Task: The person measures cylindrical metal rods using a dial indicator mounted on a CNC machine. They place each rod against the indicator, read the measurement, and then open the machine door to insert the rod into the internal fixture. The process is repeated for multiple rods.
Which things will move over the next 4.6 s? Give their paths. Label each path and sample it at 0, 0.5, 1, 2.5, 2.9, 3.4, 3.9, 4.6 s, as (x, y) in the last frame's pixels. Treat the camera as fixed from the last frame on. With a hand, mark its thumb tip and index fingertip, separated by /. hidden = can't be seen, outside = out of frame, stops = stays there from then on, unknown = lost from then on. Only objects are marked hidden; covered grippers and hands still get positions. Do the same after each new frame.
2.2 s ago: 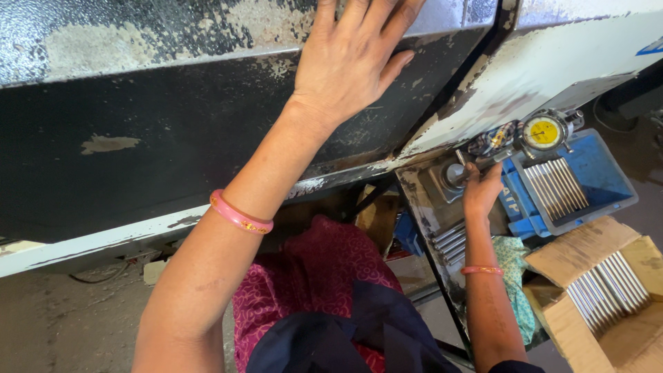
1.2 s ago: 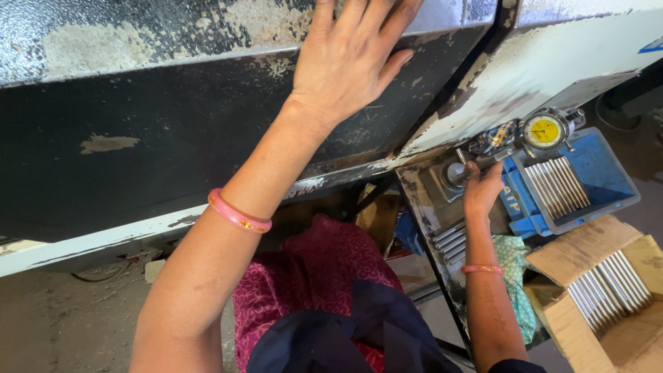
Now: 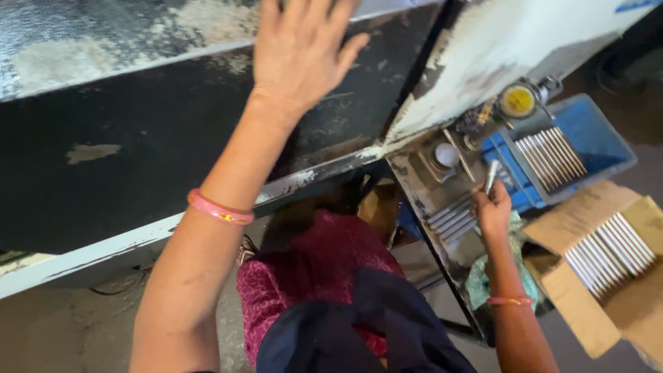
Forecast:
polished steel rod: (490, 179) (495, 255) (484, 268) (489, 250) (484, 246) (448, 239) (442, 234) (466, 231)
small dark metal gauge: hidden hidden hidden (463, 254) (453, 240) (417, 232) (426, 228) (428, 223)
left hand: (357, 40)/outside (347, 66)/(342, 22) (405, 217)/(404, 193) (473, 223)/(472, 233) (452, 199)/(464, 228) (405, 198)/(445, 209) (415, 204)/(445, 214) (416, 198)/(441, 211)
right hand: (471, 189)/(476, 187) (483, 264)/(492, 261) (476, 277)/(498, 272) (487, 258)/(482, 251) (476, 255)/(470, 242) (452, 249)/(440, 241) (446, 245)/(438, 231) (471, 242)/(455, 237)

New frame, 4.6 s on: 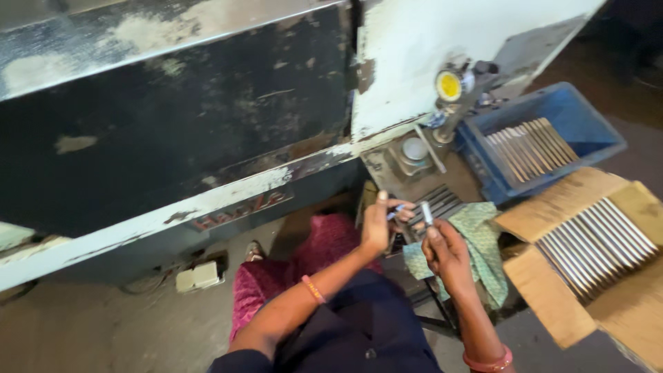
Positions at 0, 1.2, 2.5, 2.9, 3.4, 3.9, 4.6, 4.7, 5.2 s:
polished steel rod: (429, 221) (527, 143) hidden hidden hidden hidden hidden hidden hidden
small dark metal gauge: (396, 216) (458, 239) (455, 249) stops
small bunch of steel rods: hidden hidden (617, 240) (601, 235) (579, 238) (452, 229) (432, 213) (433, 212) (444, 213)
left hand: (381, 191)/(411, 204) (452, 257)/(463, 243) (445, 266)/(452, 243) (439, 268)/(450, 245) (437, 263)/(445, 242) (435, 207)/(451, 216) (419, 196)/(415, 192) (422, 196)/(416, 189) (434, 238)/(422, 192)
right hand: (432, 231)/(420, 228) (532, 142)/(528, 136) (569, 224)/(608, 202) (565, 231)/(601, 205) (569, 237)/(587, 216) (453, 240)/(449, 221) (424, 235)/(412, 206) (421, 236)/(413, 205) (593, 229)/(614, 212)

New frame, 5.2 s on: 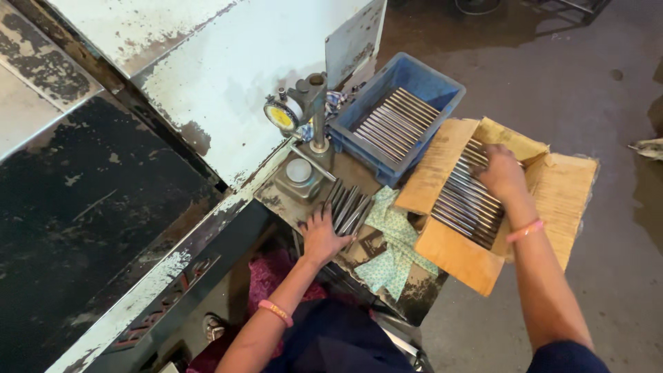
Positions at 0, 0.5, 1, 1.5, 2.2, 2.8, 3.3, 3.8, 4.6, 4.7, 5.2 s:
large bunch of steel rods: (480, 166) (485, 159) (480, 156) (483, 160) (479, 169) (478, 169) (473, 174) (477, 184) (340, 229) (335, 229) (337, 236)
left hand: (355, 238)/(326, 200) (354, 242)/(330, 200) (357, 243)/(332, 200) (355, 243)/(332, 203) (355, 245)/(332, 205) (355, 244)/(331, 204) (355, 243)/(331, 201) (356, 242)/(332, 200) (346, 250)/(319, 208) (343, 251)/(319, 208) (341, 253)/(320, 211)
right hand: (469, 170)/(477, 148) (454, 157)/(476, 136) (449, 165)/(470, 135) (449, 173)/(477, 139) (448, 181)/(468, 147) (458, 187)/(471, 169) (457, 186)/(464, 167) (465, 186)/(466, 164) (361, 231)/(340, 221) (353, 225)/(335, 217) (364, 220)/(337, 218)

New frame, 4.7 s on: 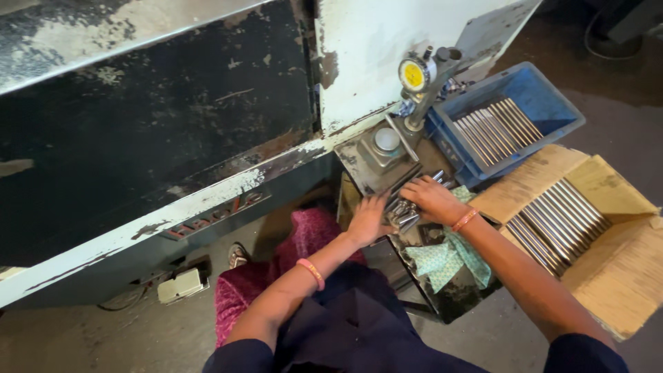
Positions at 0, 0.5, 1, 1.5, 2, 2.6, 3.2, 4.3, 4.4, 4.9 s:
unmachined steel rod: hidden hidden hidden hidden (419, 227) (452, 204) (421, 185) (435, 165) (429, 160) (360, 97)
black sliding machine door with grid window: (150, 95) (150, 95) (150, 95) (150, 95) (150, 95) (150, 95) (150, 95) outside outside outside
left hand: (398, 231)/(391, 183) (395, 232)/(391, 187) (391, 227)/(386, 184) (327, 235)/(309, 204) (277, 247)/(258, 230) (275, 179)/(263, 152) outside outside outside outside
right hand: (416, 212)/(403, 197) (426, 212)/(402, 200) (423, 228)/(401, 190) (439, 208)/(433, 199) (429, 245)/(418, 235) (446, 203)/(453, 195) (425, 173)/(434, 158) (446, 140)/(439, 139) (431, 128)/(421, 132) (341, 90)/(343, 104)

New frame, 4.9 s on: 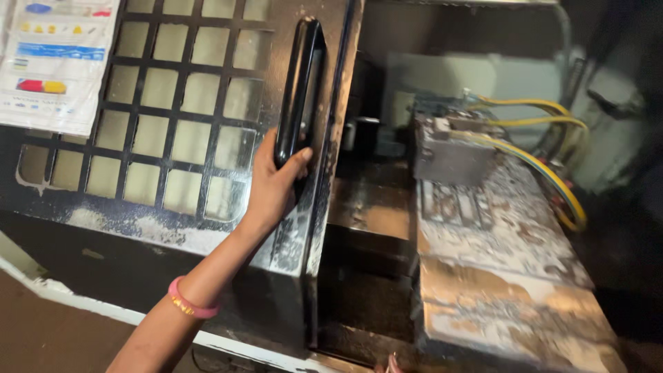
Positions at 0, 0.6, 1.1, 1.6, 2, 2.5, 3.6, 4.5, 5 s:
unmachined steel rod: (393, 364) (394, 210) (395, 181) (396, 155) (397, 137) (383, 139) (363, 140) (366, 142) (368, 143)
machined shiny steel rod: (367, 120) (367, 120) (367, 120) (407, 114) (409, 117) (384, 132) (380, 121) (382, 118) (383, 116)
black sliding machine door with grid window: (166, 176) (163, 137) (161, 122) (168, 112) (191, 143) stops
left hand: (310, 152)/(301, 142) (300, 168)/(293, 165) (280, 188)/(272, 180) (261, 190)/(254, 183) (259, 188)/(254, 183) (263, 188)/(256, 182) (286, 187)/(273, 177) (299, 183)/(283, 172) (289, 201)/(274, 188)
right hand: (379, 341)/(372, 356) (412, 192)/(399, 201) (394, 136)/(391, 140) (422, 131)/(415, 131) (423, 120)/(402, 128) (402, 125)/(392, 133) (359, 147)/(396, 131) (354, 153)/(388, 137) (367, 151)/(405, 129)

